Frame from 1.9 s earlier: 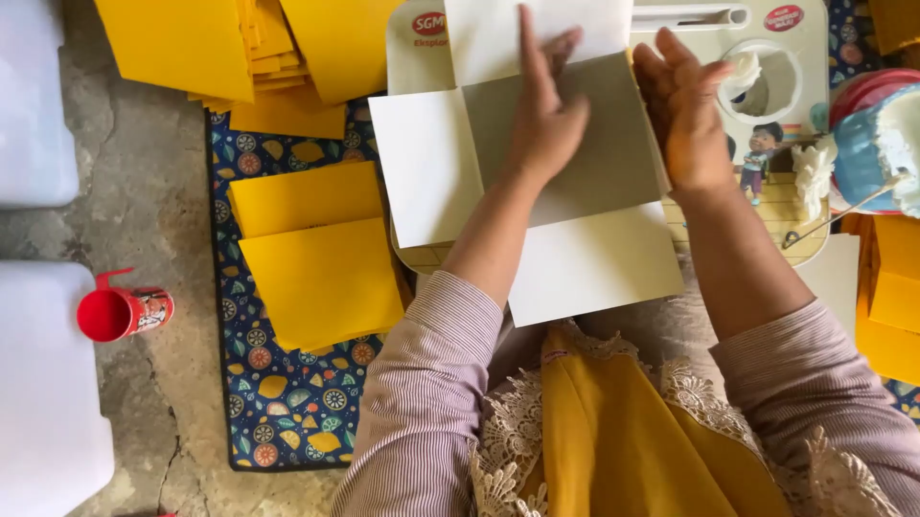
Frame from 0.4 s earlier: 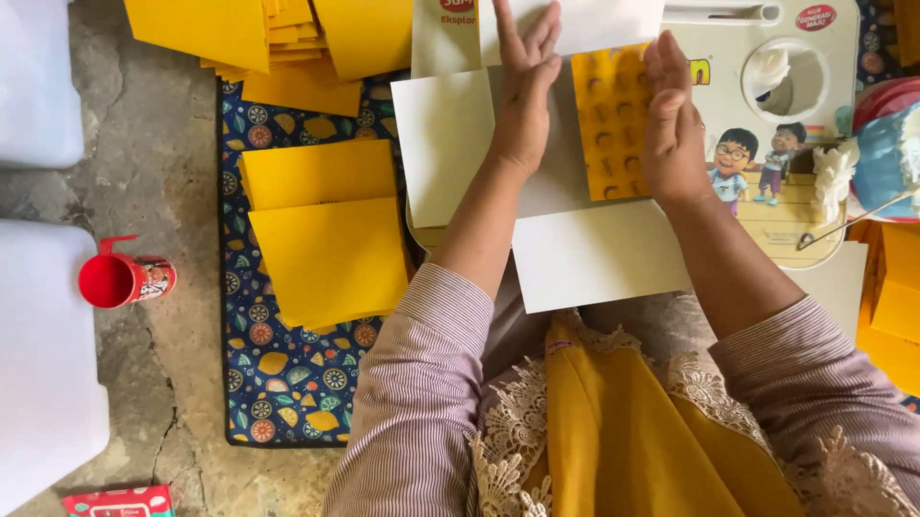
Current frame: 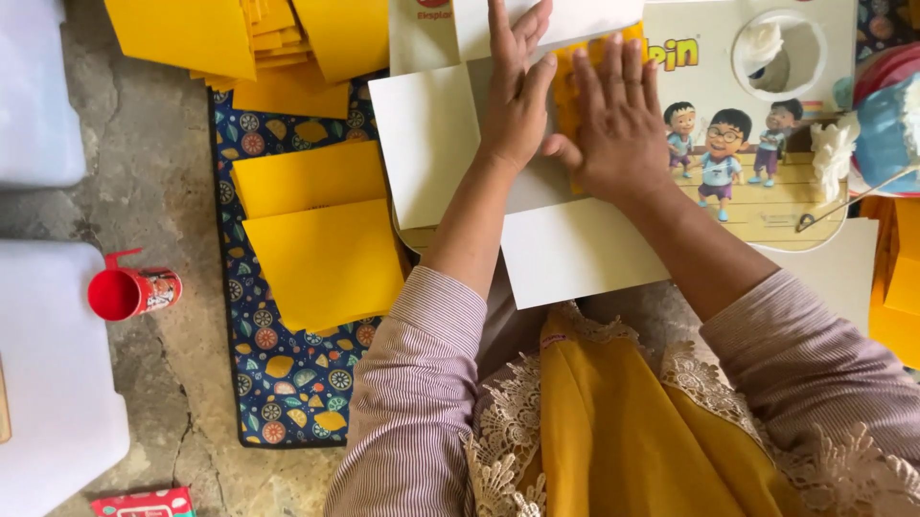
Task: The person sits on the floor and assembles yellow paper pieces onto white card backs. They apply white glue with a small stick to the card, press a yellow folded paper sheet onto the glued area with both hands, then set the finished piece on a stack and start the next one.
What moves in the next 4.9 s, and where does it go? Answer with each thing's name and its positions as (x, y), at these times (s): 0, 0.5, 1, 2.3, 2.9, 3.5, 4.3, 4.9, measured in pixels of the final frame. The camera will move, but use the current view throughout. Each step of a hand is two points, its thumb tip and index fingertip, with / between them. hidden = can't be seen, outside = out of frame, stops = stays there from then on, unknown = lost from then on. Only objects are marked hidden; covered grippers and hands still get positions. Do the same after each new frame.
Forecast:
thin glue applicator stick: (860, 195) (860, 195) (860, 195) (860, 195) (880, 192) outside outside outside
left hand: (548, 63)/outside (531, 51)/outside (612, 44)/outside (563, 182)/(566, 71) (562, 192)/(616, 78) (572, 193)/(607, 76) (575, 187)/(597, 89) (579, 178)/(585, 97)
right hand: (540, 141)/(584, 54) (565, 147)/(595, 60) (565, 151)/(598, 60) (640, 100)/(614, 49) (833, 230)/(836, 220) outside outside outside

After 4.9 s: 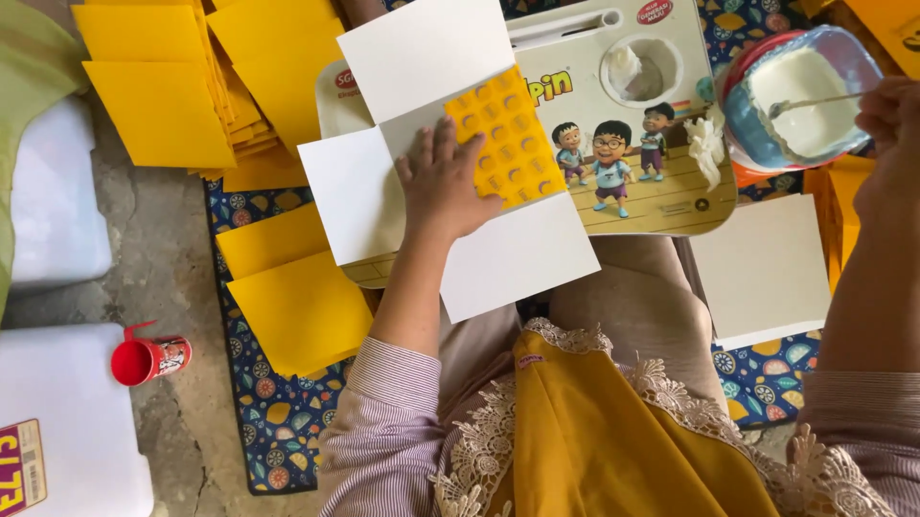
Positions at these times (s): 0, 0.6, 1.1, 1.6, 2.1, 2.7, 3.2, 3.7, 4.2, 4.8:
cross-shaped white and yellow card with folding flaps: (469, 151) (460, 158) (453, 165) (452, 157) (472, 156) (460, 158) (459, 146) (456, 148) (469, 146) (484, 161)
thin glue applicator stick: (831, 99) (485, 100) (373, 117) (345, 129) (293, 142) (389, 114) (340, 122) (304, 115) (529, 106) (866, 91)
left hand: (487, 203)/(477, 135) (498, 183)/(463, 142) (498, 191)/(453, 144) (486, 187)/(454, 153) (496, 191)/(474, 151) (502, 184)/(462, 136) (494, 181)/(461, 137) (486, 178)/(463, 134) (508, 177)/(475, 129) (519, 184)/(488, 133)
right hand: (906, 87)/(883, 93) (536, 86)/(539, 75) (404, 96)/(405, 90) (371, 105)/(370, 101) (324, 126)/(312, 119) (420, 94)/(422, 90) (371, 105)/(367, 103) (343, 85)/(340, 79) (812, 71)/(809, 59) outside

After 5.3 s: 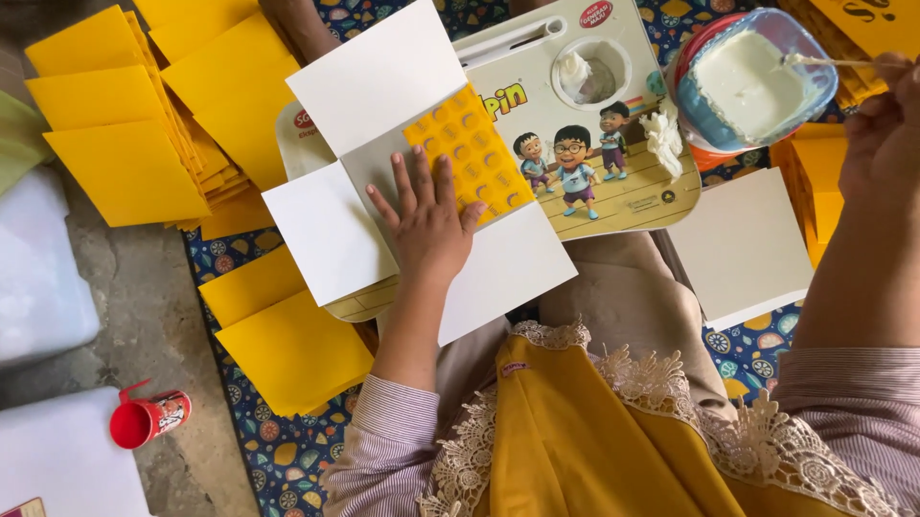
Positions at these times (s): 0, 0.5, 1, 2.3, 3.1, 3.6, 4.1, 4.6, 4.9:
cross-shaped white and yellow card with folding flaps: (437, 180) (421, 172) (413, 163) (420, 171) (447, 155) (436, 160) stops
thin glue applicator stick: (841, 62) (754, 35) (383, 232) (322, 241) (307, 263) (252, 210) (306, 265) (319, 222) (373, 233)
left hand: (476, 200)/(438, 156) (465, 196)/(428, 157) (457, 183)/(421, 156) (446, 189)/(429, 169) (484, 180)/(452, 154) (476, 199)/(445, 170) (474, 180)/(447, 146) (477, 191)/(442, 163) (475, 183)/(440, 152)
right hand: (912, 68)/(905, 62) (781, 72)/(773, 56) (407, 218)/(404, 216) (343, 214)/(328, 216) (325, 246)/(317, 245) (264, 192)/(256, 197) (338, 263)/(324, 263) (335, 198)/(327, 199) (387, 215)/(378, 215)

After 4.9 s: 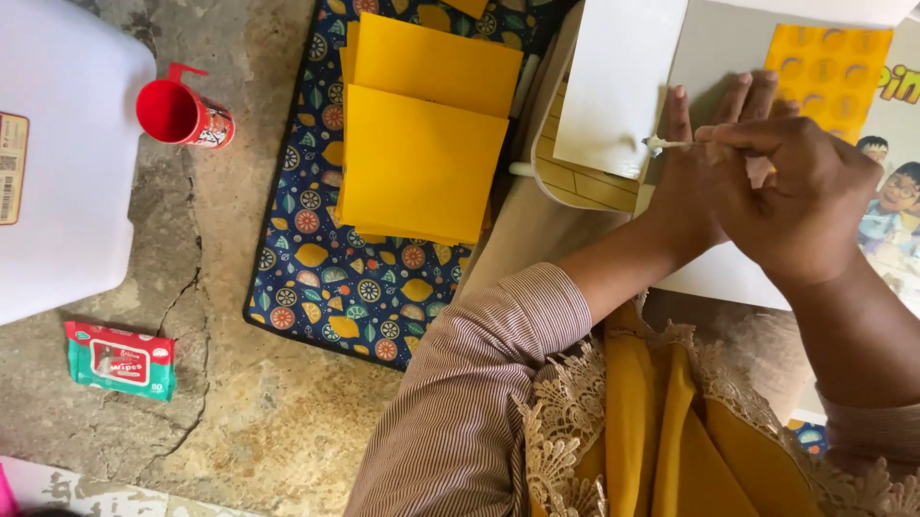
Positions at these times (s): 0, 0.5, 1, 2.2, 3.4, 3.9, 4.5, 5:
cross-shaped white and yellow card with folding flaps: (769, 108) (769, 102) (764, 100) (780, 107) (787, 101) (773, 109) (788, 103) (786, 105)
thin glue applicator stick: (687, 142) (671, 168) (678, 164) (615, 143) (628, 136) (657, 1) (598, 115) (679, 23)
left hand: (782, 169)/(792, 107) (788, 158)/(793, 96) (788, 167)/(788, 100) (684, 133)/(742, 89) (693, 99)/(754, 82) (773, 179)/(774, 115) (797, 168)/(805, 99) (777, 179)/(780, 112)
right hand: (727, 138)/(734, 131) (703, 175)/(716, 175) (727, 156)/(750, 158) (643, 131)/(664, 127) (671, 121)/(684, 121) outside (645, 113)/(653, 107) (748, 22)/(764, 21)

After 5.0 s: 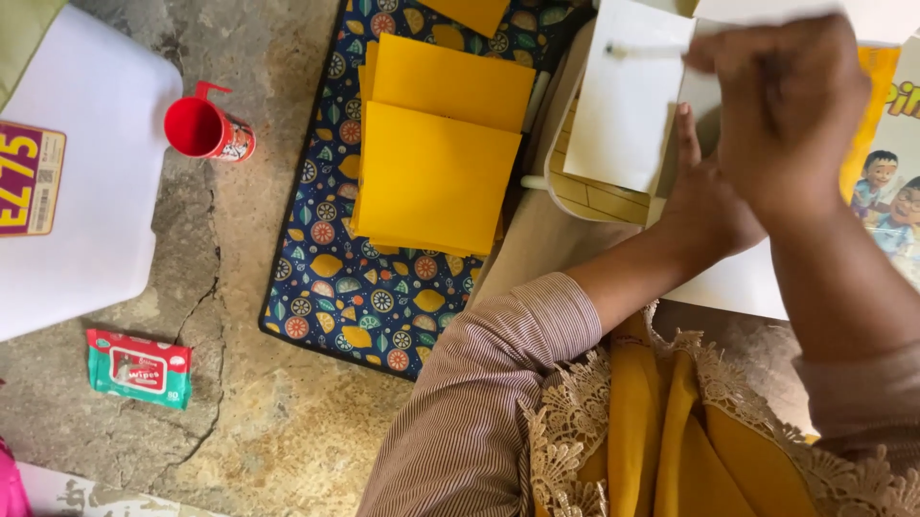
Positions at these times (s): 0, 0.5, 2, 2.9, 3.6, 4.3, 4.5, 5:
cross-shaped white and yellow card with folding flaps: (783, 122) (773, 120) (780, 121) (778, 122) (783, 149) (763, 149) (764, 156) (763, 157)
thin glue applicator stick: (664, 52) (620, 11) (617, 112) (626, 64) outside outside outside outside
left hand: (778, 195)/(778, 129) (777, 199)/(774, 147) (767, 187)/(753, 137) (775, 186)/(753, 149) (796, 205)/(803, 137) (774, 203)/(781, 135) stops
right hand: (732, 49)/(745, 48) outside (664, 76)/(673, 64) (693, 36)/(683, 34) (918, 262)/outside outside outside outside

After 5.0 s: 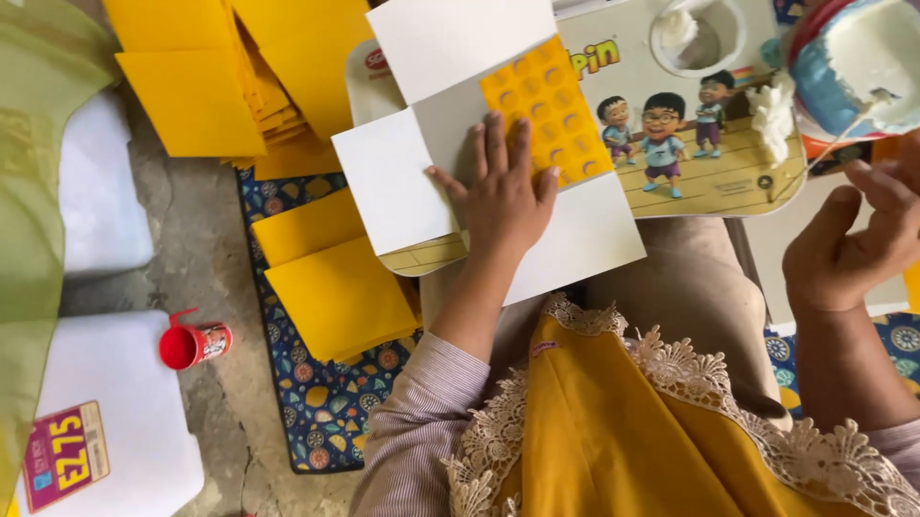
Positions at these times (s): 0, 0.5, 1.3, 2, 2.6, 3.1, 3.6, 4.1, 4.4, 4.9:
cross-shaped white and yellow card with folding flaps: (515, 141) (512, 136) (523, 135) (514, 129) (503, 137) (517, 131) (524, 135) (531, 135) (529, 130) (538, 136)
small crumpled white tissue wad: (676, 30) (676, 30) (676, 30) (676, 30) (676, 30) (690, 31) (584, 116) (423, 233) (502, 195) (628, 134)
left hand: (549, 164)/(520, 121) (535, 177)/(520, 145) (374, 201)/(352, 165) (458, 189)/(438, 131) (486, 197)/(467, 118) (497, 187)/(478, 104) (504, 192)/(485, 105) (498, 172)/(488, 106) (511, 197)/(489, 106) (519, 196)/(496, 104)
right hand: (855, 191)/(860, 174) (512, 126)/(506, 85) (505, 136)/(505, 85) (529, 136)/(527, 55) (489, 185)/(490, 87) (689, 27)/outside (603, 110)/(590, 104) (446, 232)/(428, 230) (446, 247)/(424, 246) (651, 119)/(643, 118)

